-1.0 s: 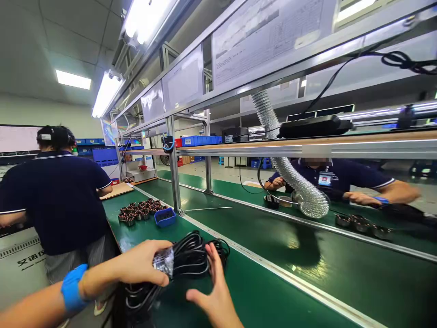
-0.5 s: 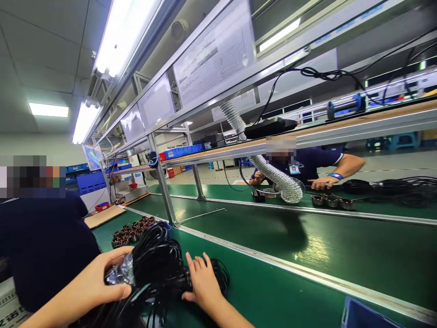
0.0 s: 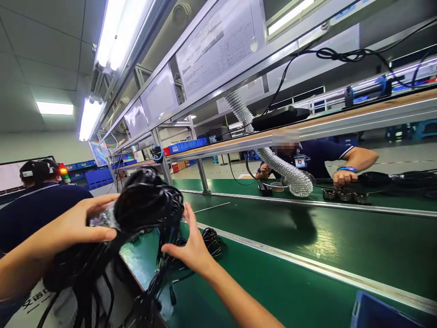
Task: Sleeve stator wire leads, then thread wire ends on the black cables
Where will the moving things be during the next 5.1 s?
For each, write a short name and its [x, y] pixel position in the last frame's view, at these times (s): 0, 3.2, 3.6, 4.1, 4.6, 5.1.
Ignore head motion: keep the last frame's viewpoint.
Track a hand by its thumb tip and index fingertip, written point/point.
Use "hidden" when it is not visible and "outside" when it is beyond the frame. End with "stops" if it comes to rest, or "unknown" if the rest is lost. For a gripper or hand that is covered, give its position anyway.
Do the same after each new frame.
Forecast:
coiled black cable bundle with plastic wrap: [119, 223] hidden [205, 256] stops
black cable with colored wire ends: hidden [329, 313] [324, 316] [318, 308] [321, 313] [317, 313]
left hand: [129, 221]/[136, 200] [347, 323]/outside [347, 324]/outside [347, 319]/outside outside outside
right hand: [165, 251]/[183, 211] outside outside outside outside outside

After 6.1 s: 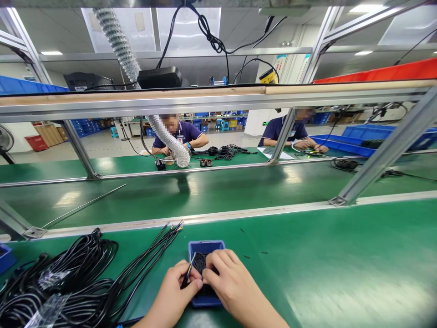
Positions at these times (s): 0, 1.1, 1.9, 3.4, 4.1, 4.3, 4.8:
left hand: [205, 281]/[201, 284] [198, 273]/[192, 279] [197, 271]/[193, 279] [199, 274]/[196, 282] [200, 275]/[196, 279] [199, 273]/[195, 277] [200, 275]/[195, 281]
right hand: [205, 271]/[206, 280] [201, 276]/[201, 275] [204, 273]/[196, 269] [201, 267]/[201, 268] [200, 269]/[197, 275] [202, 265]/[196, 259] [205, 263]/[201, 270]

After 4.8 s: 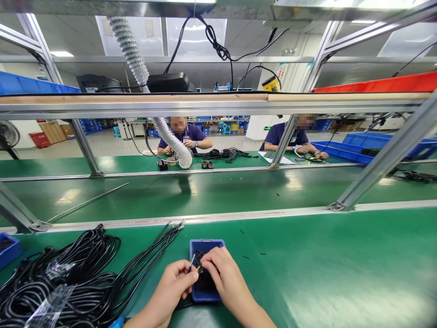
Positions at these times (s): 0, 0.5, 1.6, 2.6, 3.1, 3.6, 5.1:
left hand: [201, 271]/[196, 277] [205, 274]/[196, 280] [199, 267]/[197, 275] [201, 270]/[197, 277] [202, 270]/[197, 276] [203, 270]/[198, 280] [201, 270]/[197, 267]
right hand: [206, 260]/[202, 267] [208, 268]/[196, 269] [203, 276]/[203, 275] [209, 263]/[202, 269] [210, 266]/[202, 271] [208, 263]/[202, 269] [209, 264]/[198, 258]

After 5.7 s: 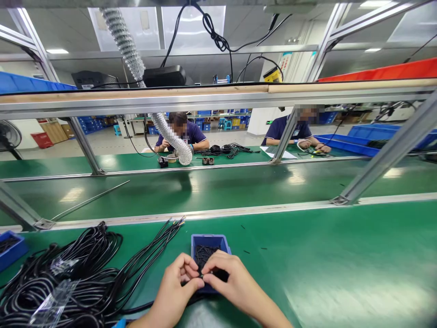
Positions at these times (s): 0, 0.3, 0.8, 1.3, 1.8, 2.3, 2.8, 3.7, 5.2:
black cable with colored wire ends: [196, 279] [196, 312] [186, 300] stops
black cable with colored wire ends: hidden hidden [164, 237] [194, 249] [195, 250] stops
left hand: [203, 282]/[197, 273] [197, 290]/[196, 271] [162, 244]/[160, 241] [201, 251]/[199, 255] [208, 251]/[207, 255] [209, 254]/[208, 263] [210, 254]/[205, 261] stops
right hand: [204, 276]/[200, 279] [214, 316]/[209, 314] [212, 264]/[208, 268] [209, 258]/[206, 264] [214, 248]/[208, 254] [218, 251]/[209, 253] [217, 247]/[211, 249] [223, 241]/[216, 248] [215, 248]/[206, 246]

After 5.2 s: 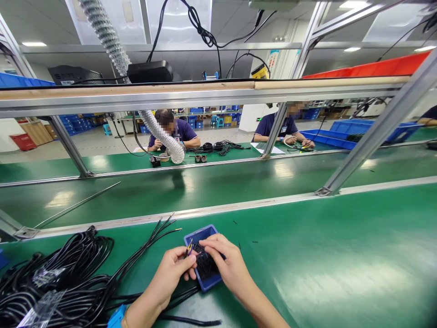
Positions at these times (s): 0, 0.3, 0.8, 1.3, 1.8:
black cable with colored wire ends: [188, 252] [188, 253] [188, 255] [195, 315] [189, 252]
left hand: [200, 254]/[198, 257] [200, 256]/[198, 260] [203, 261]/[194, 260] outside [197, 252]/[191, 262]
right hand: [207, 246]/[197, 245] [205, 247]/[197, 245] [201, 255]/[200, 261] [209, 258]/[206, 257] [203, 252]/[199, 256]

